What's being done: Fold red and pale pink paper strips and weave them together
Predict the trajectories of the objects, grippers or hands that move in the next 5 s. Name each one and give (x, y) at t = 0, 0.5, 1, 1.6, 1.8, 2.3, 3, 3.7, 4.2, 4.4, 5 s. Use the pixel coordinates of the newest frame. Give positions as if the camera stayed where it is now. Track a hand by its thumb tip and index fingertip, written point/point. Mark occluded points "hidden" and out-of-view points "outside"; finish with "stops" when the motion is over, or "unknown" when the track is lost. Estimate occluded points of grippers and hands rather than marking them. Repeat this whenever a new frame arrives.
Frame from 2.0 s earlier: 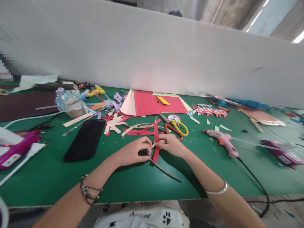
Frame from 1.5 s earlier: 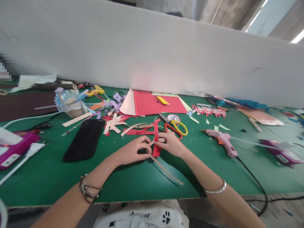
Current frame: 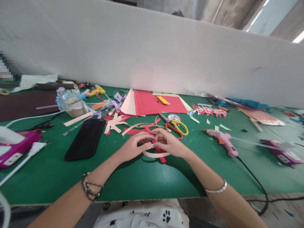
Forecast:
folded red paper strip: (155, 143) (149, 139) (154, 145) (159, 144) (155, 144) (147, 148) (147, 146) (148, 148) stops
folded pale pink paper strip: (154, 155) (160, 159) (164, 153) (167, 155) (165, 156) (160, 157) (160, 155) (163, 160) (164, 162) stops
left hand: (143, 143)/(147, 139) (136, 134)/(140, 136) (141, 143)/(146, 139) (150, 164)/(152, 146) (147, 166)/(149, 146) (136, 173)/(140, 150) (132, 199)/(145, 165) (132, 205)/(146, 168) (132, 207)/(146, 172) (132, 206)/(147, 166) (133, 206)/(148, 170)
right hand: (146, 144)/(142, 134) (150, 143)/(144, 144) (154, 159)/(154, 158) (155, 159)/(161, 160) (153, 158)/(161, 159) (150, 158)/(153, 162) (151, 154)/(153, 158) (153, 161)/(158, 164) (154, 163)/(159, 165) (154, 164)/(158, 166) (157, 163)/(161, 165)

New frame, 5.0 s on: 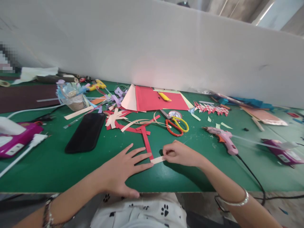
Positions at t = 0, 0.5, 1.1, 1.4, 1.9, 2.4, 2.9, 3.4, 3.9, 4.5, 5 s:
folded red paper strip: (147, 144) (147, 144) (146, 145) (146, 145) (148, 148) (151, 151) stops
folded pale pink paper strip: (134, 122) (134, 122) (134, 122) (135, 122) (154, 105) (147, 125) (156, 134) (166, 123) (168, 122) (159, 123) (137, 126)
red paper strip: (135, 130) (135, 130) (135, 130) (135, 130) (135, 130) (131, 130) (133, 120) (134, 123) (138, 109) (133, 108) (133, 108)
right hand: (156, 158)/(159, 160) (155, 156)/(160, 159) (151, 128)/(149, 125) (138, 121)/(137, 119) (152, 117)/(154, 109) (145, 143)/(140, 143) (148, 151)/(140, 151) (152, 134)/(145, 132) (157, 130)/(152, 128) (144, 134)/(140, 133) (139, 143)/(134, 128)

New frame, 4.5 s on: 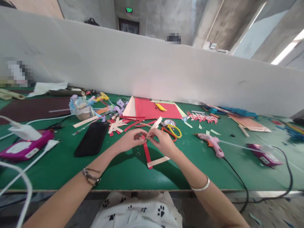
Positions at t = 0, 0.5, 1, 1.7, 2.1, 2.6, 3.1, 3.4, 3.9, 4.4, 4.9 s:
folded pale pink paper strip: (152, 129) (136, 132) (132, 134) (135, 140) (140, 145) (141, 145) (139, 140) (139, 144) (140, 142) (141, 141) (145, 140)
left hand: (139, 140)/(139, 137) (122, 140)/(120, 143) (118, 138)/(116, 144) (122, 144)/(122, 148) (125, 152)/(123, 156) (125, 147)/(125, 150) (127, 147)/(127, 150) (125, 148)/(126, 152) (127, 149)/(127, 152) (128, 143)/(125, 146) (134, 143)/(131, 145)
right hand: (141, 138)/(138, 137) (137, 147)/(133, 134) (134, 144)/(129, 131) (137, 143)/(133, 133) (138, 142)/(136, 132) (141, 143)/(139, 132) (139, 141)/(142, 140) (138, 140)/(141, 142) (140, 140)/(141, 141) (141, 143)/(145, 144) (143, 143)/(142, 143)

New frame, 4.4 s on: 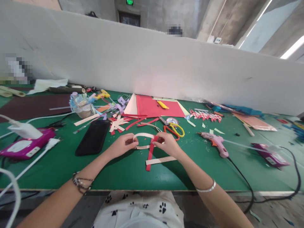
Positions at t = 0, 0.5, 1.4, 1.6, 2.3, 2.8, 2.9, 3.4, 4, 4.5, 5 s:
folded red paper strip: (151, 152) (148, 154) (148, 153) (148, 152) (147, 154) (147, 154) (147, 155) (147, 153) (146, 153) (146, 149) (145, 145)
folded pale pink paper strip: (143, 140) (148, 140) (151, 146) (152, 146) (153, 143) (156, 144) (156, 144) (155, 144) (157, 152) (157, 153) (161, 150)
left hand: (131, 142)/(127, 145) (136, 142)/(133, 144) (145, 159)/(141, 142) (138, 146)/(137, 144) (137, 145)/(139, 136) (143, 164)/(143, 143) (143, 164)/(143, 143) (142, 164)/(141, 143) (140, 165)/(141, 144) (141, 168)/(143, 148) (139, 158)/(141, 146)
right hand: (144, 142)/(148, 143) (145, 143)/(145, 143) (139, 140)/(141, 142) (141, 138)/(143, 141) (145, 139)/(144, 138) (146, 143)/(146, 143) (147, 143)/(147, 143) (145, 141)/(149, 147) (148, 150)/(152, 154) (149, 151)/(149, 149) (144, 161)/(139, 160)

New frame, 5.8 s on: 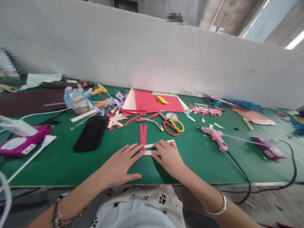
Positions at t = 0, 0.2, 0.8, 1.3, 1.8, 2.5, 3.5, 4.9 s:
left hand: (133, 176)/(137, 152) (133, 175)/(137, 152) (132, 175)/(138, 150) (132, 180)/(141, 155) (135, 183)/(144, 158) (134, 181)/(145, 157) stops
right hand: (145, 153)/(146, 150) (147, 152)/(145, 151) (147, 149)/(147, 153) (149, 150)/(147, 153) (151, 147)/(149, 152) (152, 147)/(150, 150) (150, 142)/(148, 143) (147, 147)/(151, 151)

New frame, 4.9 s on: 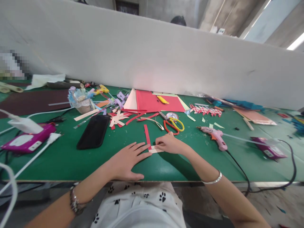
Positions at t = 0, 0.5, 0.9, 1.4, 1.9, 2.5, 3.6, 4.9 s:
right hand: (147, 145)/(151, 149) (146, 145)/(149, 148) (146, 145)/(149, 148) (146, 146)/(149, 146) (144, 154)/(143, 153) (148, 153)/(146, 151) (149, 147)/(148, 144) (145, 145)/(149, 150)

